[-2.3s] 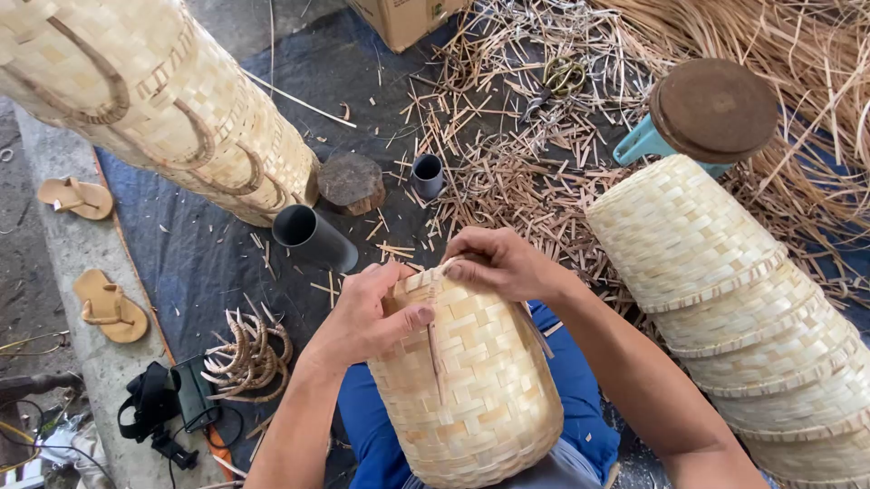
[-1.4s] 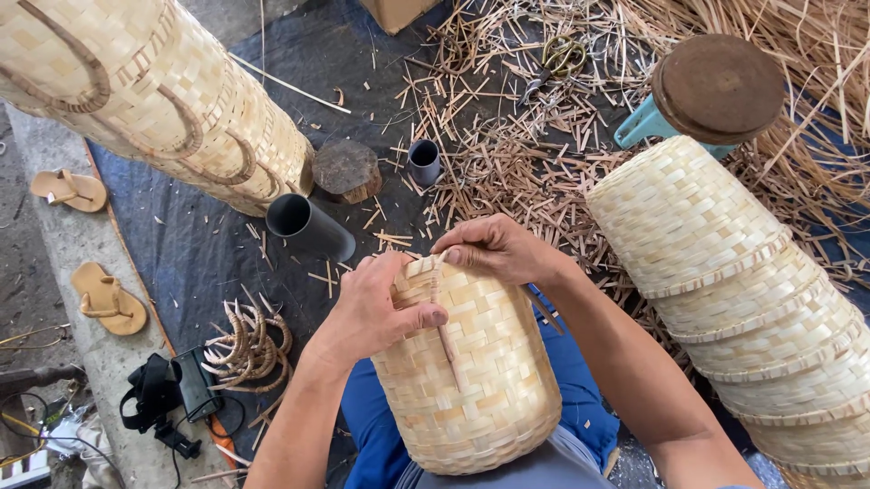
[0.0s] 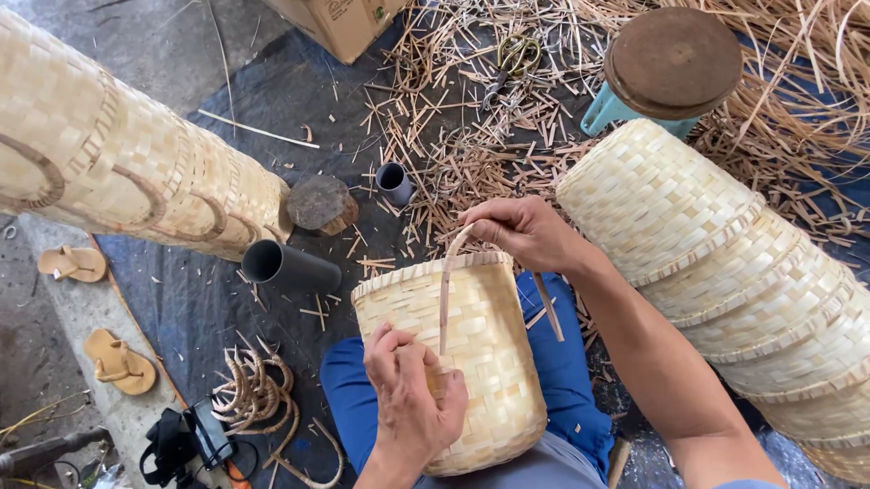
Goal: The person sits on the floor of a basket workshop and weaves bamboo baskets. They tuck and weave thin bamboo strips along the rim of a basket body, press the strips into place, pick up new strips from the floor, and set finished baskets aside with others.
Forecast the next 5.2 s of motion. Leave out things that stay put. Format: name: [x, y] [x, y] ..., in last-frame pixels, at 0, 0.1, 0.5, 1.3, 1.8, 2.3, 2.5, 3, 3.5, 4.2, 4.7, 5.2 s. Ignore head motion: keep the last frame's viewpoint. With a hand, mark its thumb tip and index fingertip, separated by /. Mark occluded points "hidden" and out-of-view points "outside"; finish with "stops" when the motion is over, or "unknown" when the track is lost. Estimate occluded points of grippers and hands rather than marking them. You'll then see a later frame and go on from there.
woven bamboo basket with handle: [453, 361] [452, 362] [451, 366] [450, 378] [440, 383] [440, 381] [443, 378] [448, 374] [459, 363] stops
curved bamboo handle strip: [459, 236] [454, 239] [436, 256] [417, 266] [408, 277] [383, 276] [372, 276] [369, 269] [355, 274] [358, 280] stops
left hand: [455, 377]/[429, 358] [458, 377]/[430, 359] [462, 380]/[434, 360] [412, 285]/[411, 268] [378, 284]/[387, 279] [358, 279]/[393, 276] [345, 286]/[387, 278] [345, 283]/[381, 267] [469, 377]/[453, 346] [475, 368]/[447, 341] stops
right hand: [475, 228]/[463, 224] [472, 231]/[461, 228] [450, 255]/[437, 244] [441, 268]/[420, 252] [447, 343]/[414, 274] [405, 287]/[406, 274] [399, 284]/[398, 272] [393, 280]/[398, 266] [381, 273]/[395, 263] [390, 277]/[412, 276] stops

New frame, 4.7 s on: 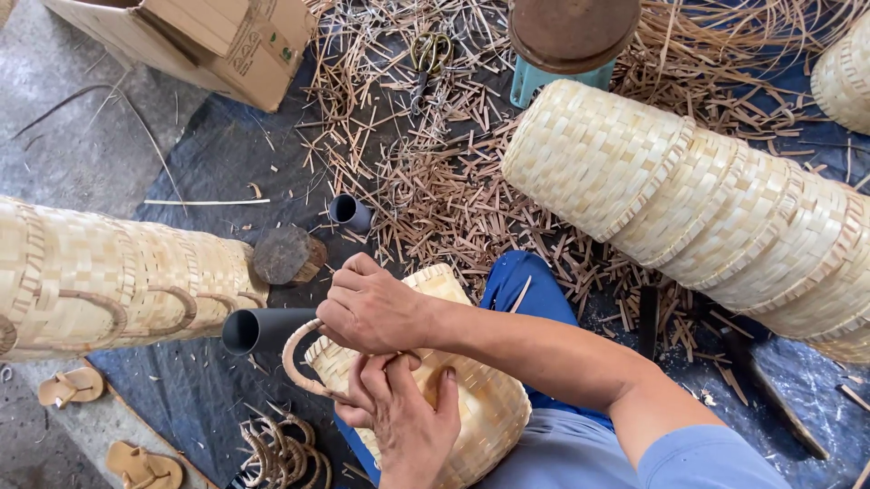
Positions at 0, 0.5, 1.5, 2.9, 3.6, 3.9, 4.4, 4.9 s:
woven bamboo basket with handle: [432, 380] [427, 380] [421, 380] [438, 397] [421, 391] [413, 388] [419, 383] [413, 388]
curved bamboo handle strip: [292, 342] [296, 342] [320, 326] [358, 324] [372, 337] [366, 320] [373, 300] [365, 305]
left hand: [450, 376]/[409, 362] [444, 377]/[403, 362] [469, 412]/[441, 389] [416, 397]/[371, 387] [384, 367]/[350, 311] [402, 406]/[349, 364] [434, 439]/[407, 415] [440, 426]/[404, 410]
right hand: [323, 328]/[339, 320] [329, 324]/[345, 318] [344, 323]/[370, 310] [387, 327]/[413, 322] [361, 350]/[375, 333] [369, 350]/[367, 326] [366, 328]/[374, 316] [355, 325]/[363, 323]

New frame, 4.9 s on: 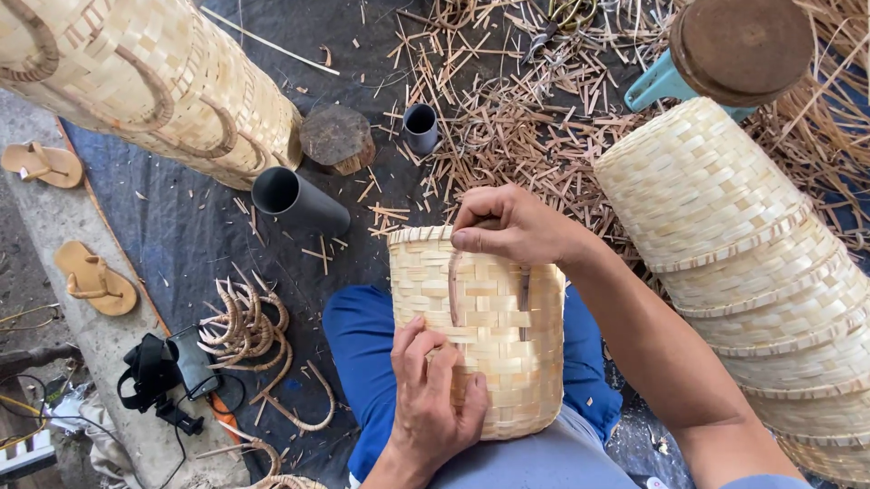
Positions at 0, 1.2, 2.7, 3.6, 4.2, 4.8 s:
woven bamboo basket with handle: [477, 333] [487, 335] [478, 342] [525, 347] [524, 345] [515, 343]
curved bamboo handle strip: [473, 231] [470, 265] [462, 269] [435, 320] [428, 322] [424, 338]
left hand: [478, 380]/[456, 348] [449, 231]/[447, 231] [449, 297]/[418, 228] [473, 393]/[475, 360] [477, 388]/[476, 365] [436, 354]/[410, 302]
right hand: [455, 244]/[458, 246] [466, 275]/[479, 262] [455, 266]/[448, 260] [536, 299]/[495, 255] [524, 304]/[487, 258] [525, 321]/[486, 256]

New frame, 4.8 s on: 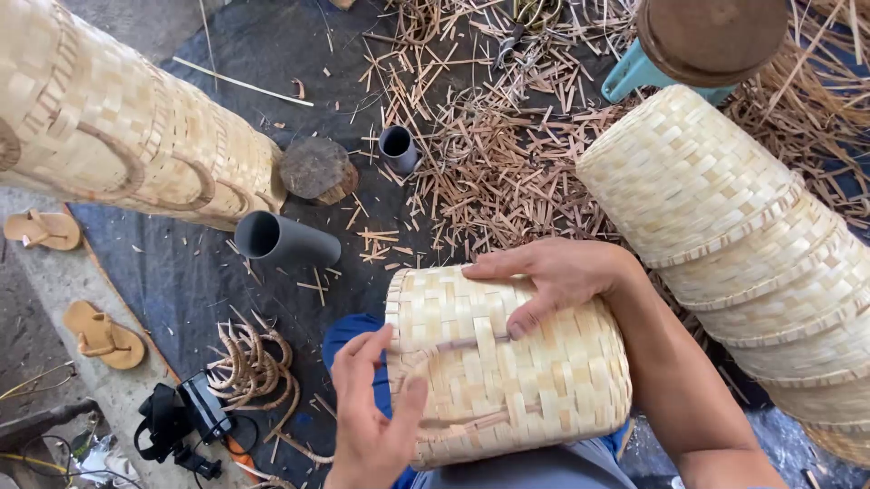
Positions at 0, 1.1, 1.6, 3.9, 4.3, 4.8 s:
woven bamboo basket with handle: [508, 361] [511, 352] [493, 348] [403, 262] hidden outside
curved bamboo handle strip: [411, 374] [425, 378] [421, 380] hidden hidden outside
left hand: [424, 389]/[393, 339] [440, 384]/[433, 367] [436, 382]/[433, 371] [277, 309]/[270, 288] outside outside
right hand: [515, 339]/[472, 274] [522, 320]/[478, 261] [495, 319]/[452, 266] unknown

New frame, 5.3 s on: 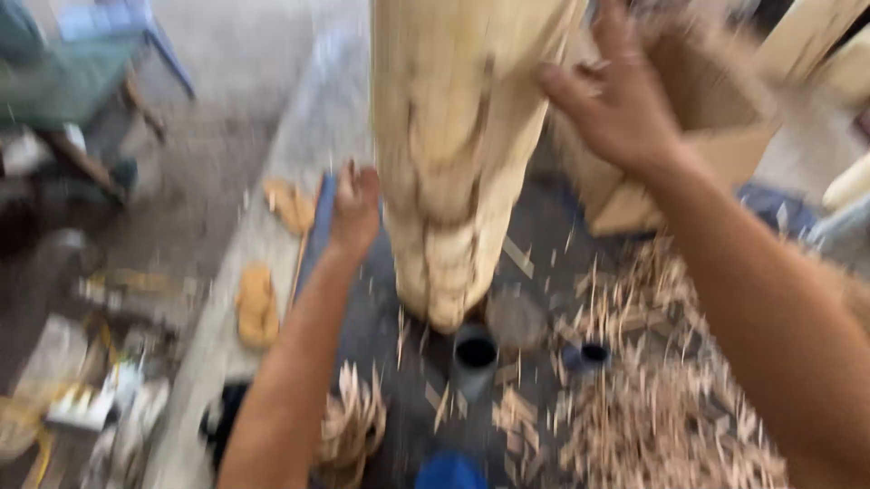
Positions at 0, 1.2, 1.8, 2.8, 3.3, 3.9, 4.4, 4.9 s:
left hand: [370, 170]/[353, 161] outside outside unknown
right hand: [542, 94]/[607, 7] outside outside outside outside outside outside unknown

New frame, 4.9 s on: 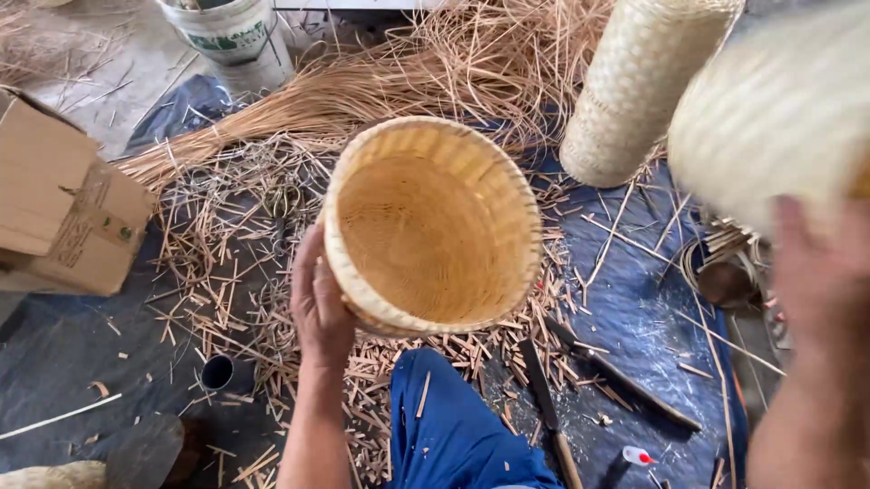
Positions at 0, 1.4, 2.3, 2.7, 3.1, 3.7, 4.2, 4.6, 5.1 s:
plain woven bamboo basket: [775, 122] [656, 242] stops
plain woven bamboo basket: [430, 225] [430, 226] [566, 130] [552, 194] stops
plain woven bamboo basket: [394, 323] [379, 334] [372, 266] [399, 250] [417, 230] [853, 161] [839, 334] [749, 326] [749, 326]
stack of nested woven baskets: [387, 330] [373, 342] [382, 300] [395, 333] [370, 339] [338, 269] [337, 254] [408, 263] [429, 288]
left hand: [327, 265]/[329, 228] [301, 257]/[308, 227] [257, 295]/[262, 263] [293, 283]/[302, 250] [298, 301]/[302, 267] [281, 301]/[266, 279] [292, 289]/[277, 264] [346, 292]/[321, 268] [347, 305]/[349, 282]
right hand: [746, 222]/[782, 243] [417, 343]/[443, 333] [527, 173]/[546, 171] [406, 367]/[393, 299] [405, 343]/[421, 326] [790, 189]/[831, 202] [771, 308]/[806, 318] [466, 357]/[464, 297] [411, 371]/[428, 358]

